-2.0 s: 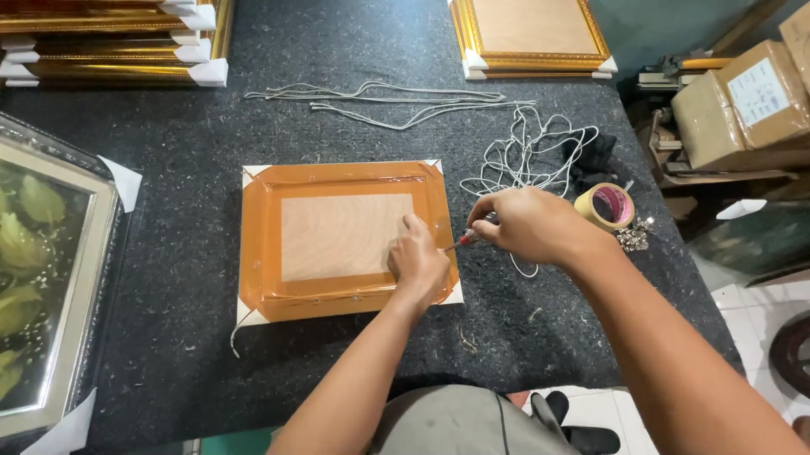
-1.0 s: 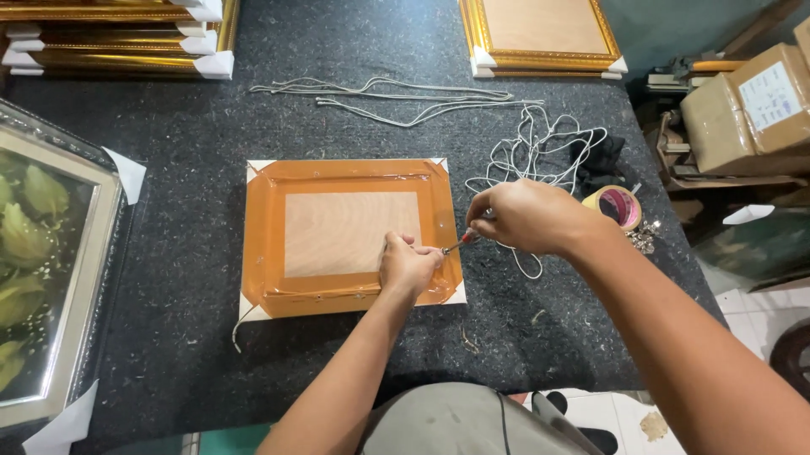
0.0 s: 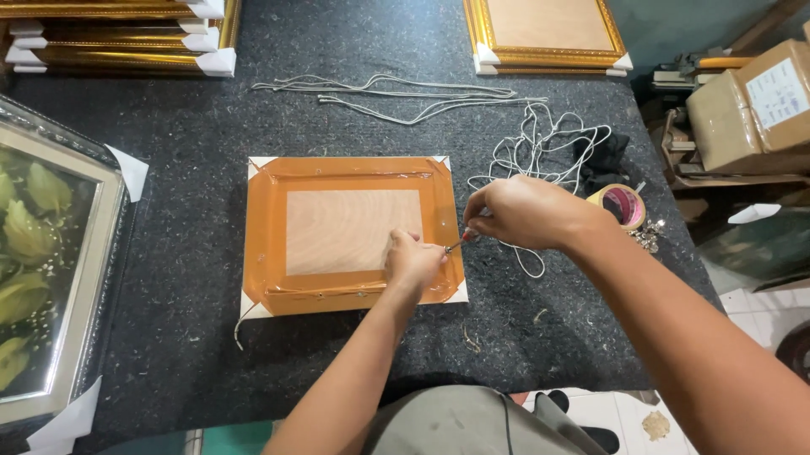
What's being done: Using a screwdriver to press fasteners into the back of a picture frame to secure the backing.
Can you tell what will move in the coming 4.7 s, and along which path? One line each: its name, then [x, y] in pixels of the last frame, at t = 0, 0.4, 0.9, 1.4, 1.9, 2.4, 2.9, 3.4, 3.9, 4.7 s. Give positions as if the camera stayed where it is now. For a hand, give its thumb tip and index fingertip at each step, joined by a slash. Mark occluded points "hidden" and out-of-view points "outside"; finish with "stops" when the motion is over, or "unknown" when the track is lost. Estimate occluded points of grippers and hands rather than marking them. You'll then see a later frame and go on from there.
left hand: [442, 254]/[413, 239] [430, 260]/[428, 238] [443, 249]/[441, 246] [441, 254]/[437, 250] [441, 255]/[441, 239] [442, 257]/[441, 248] [442, 257]/[441, 250] [440, 256]/[441, 250] [439, 260]/[441, 251] [451, 272]/[436, 249]
right hand: [473, 225]/[467, 227] [474, 225]/[471, 225] [480, 219]/[473, 223] [523, 239]/[501, 218] [492, 230]/[486, 226] [511, 226]/[489, 229] [497, 239]/[511, 235] [490, 236]/[499, 243] [501, 238]/[484, 235] [489, 235]/[486, 202]

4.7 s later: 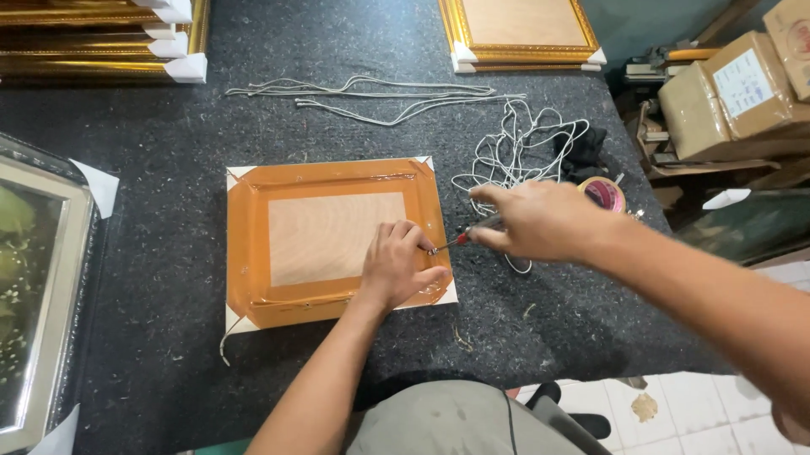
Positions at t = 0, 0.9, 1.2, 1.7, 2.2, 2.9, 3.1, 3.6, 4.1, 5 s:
right hand: [477, 235]/[472, 202] [478, 234]/[465, 230] [502, 252]/[472, 203] [476, 208]/[487, 213] [519, 230]/[491, 229] [512, 234]/[480, 233] [491, 229]/[481, 222] [484, 237]/[468, 228] [501, 252]/[475, 250] [475, 224]/[483, 244]

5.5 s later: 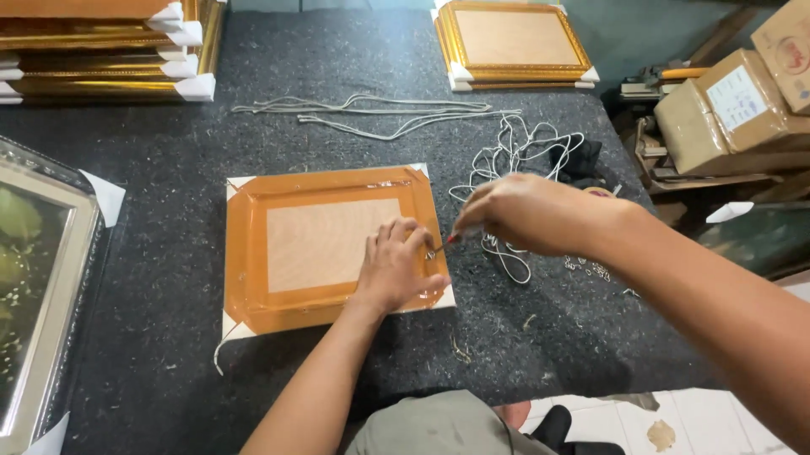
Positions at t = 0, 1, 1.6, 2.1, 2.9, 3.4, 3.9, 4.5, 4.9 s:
screwdriver with clear and red handle: [461, 233] [462, 199] [455, 201] [459, 203] [461, 199] [462, 198] [463, 196] [462, 189] [458, 185]
picture frame with brown-taped plywood back: [335, 246] [333, 220] stops
small metal ring hanger with screw: [430, 254] [424, 221] stops
left hand: [443, 282]/[429, 250] [432, 266]/[421, 221] [422, 228]/[418, 224] [422, 224]/[422, 221] [424, 225]/[423, 223] stops
right hand: [489, 222]/[456, 238] [472, 198]/[461, 175] [480, 201]/[454, 196] [476, 208]/[468, 184] [485, 204]/[479, 190] [485, 194]/[478, 187] [484, 196]/[471, 184] [486, 188]/[464, 181] [477, 185]/[460, 181]

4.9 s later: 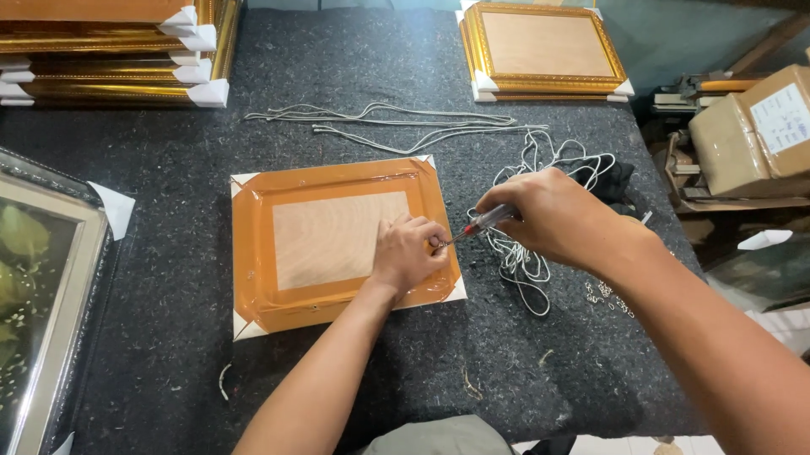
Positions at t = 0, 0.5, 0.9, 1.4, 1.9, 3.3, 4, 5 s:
screwdriver with clear and red handle: [480, 222] [468, 229] [470, 232] [468, 234] [469, 238] [480, 241] [481, 243] [483, 235]
right hand: [501, 224]/[482, 218] [465, 221]/[477, 222] [490, 229]/[474, 237] [472, 233]/[486, 212] [462, 228]/[495, 230] [519, 241]/[492, 251] [500, 250]/[481, 250] [484, 233]/[498, 199]

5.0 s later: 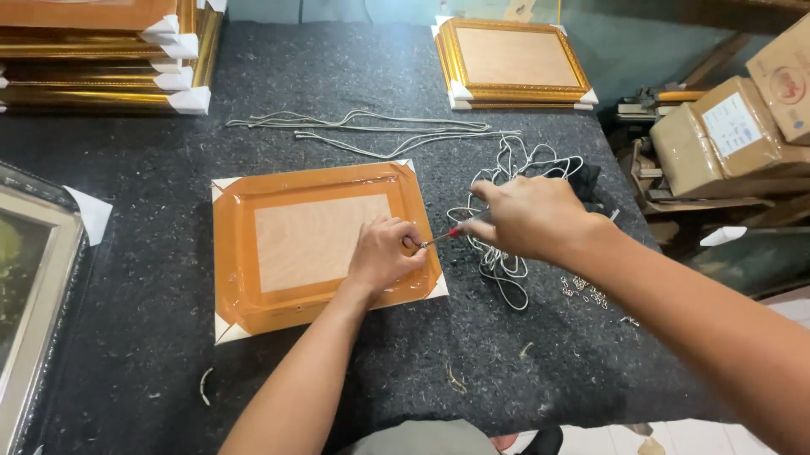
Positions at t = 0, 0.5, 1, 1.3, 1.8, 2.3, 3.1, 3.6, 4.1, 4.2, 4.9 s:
right hand: [464, 225]/[476, 194] [458, 235]/[482, 231] [466, 231]/[464, 223] [502, 233]/[468, 217] [461, 231]/[476, 209] [473, 230]/[483, 207] [505, 235]/[466, 239] [485, 239]/[468, 240] [496, 242]/[470, 241] [478, 239]/[465, 232] [476, 203]/[474, 198]

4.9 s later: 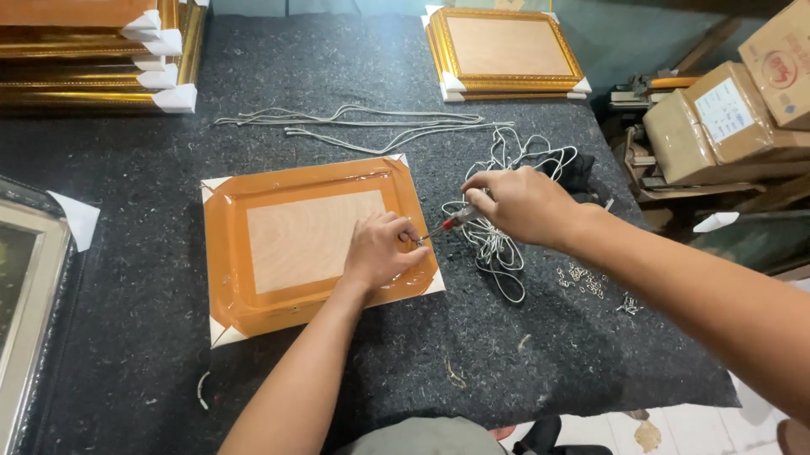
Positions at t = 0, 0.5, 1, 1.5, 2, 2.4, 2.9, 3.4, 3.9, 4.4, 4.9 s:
left hand: [426, 252]/[415, 242] [422, 249]/[411, 243] [417, 249]/[416, 243] [414, 251]/[417, 236] [414, 249]/[418, 241] [416, 246]/[421, 243] [413, 242]/[413, 250] [415, 249]/[413, 247] stops
right hand: [470, 197]/[467, 192] [455, 225]/[451, 218] [487, 230]/[468, 230] [481, 227]/[456, 234] [485, 224]/[460, 207] [462, 213]/[456, 216] [471, 217]/[468, 215] [471, 223]/[472, 223] [469, 222]/[462, 227] [487, 220]/[460, 227] [487, 235]/[462, 205]

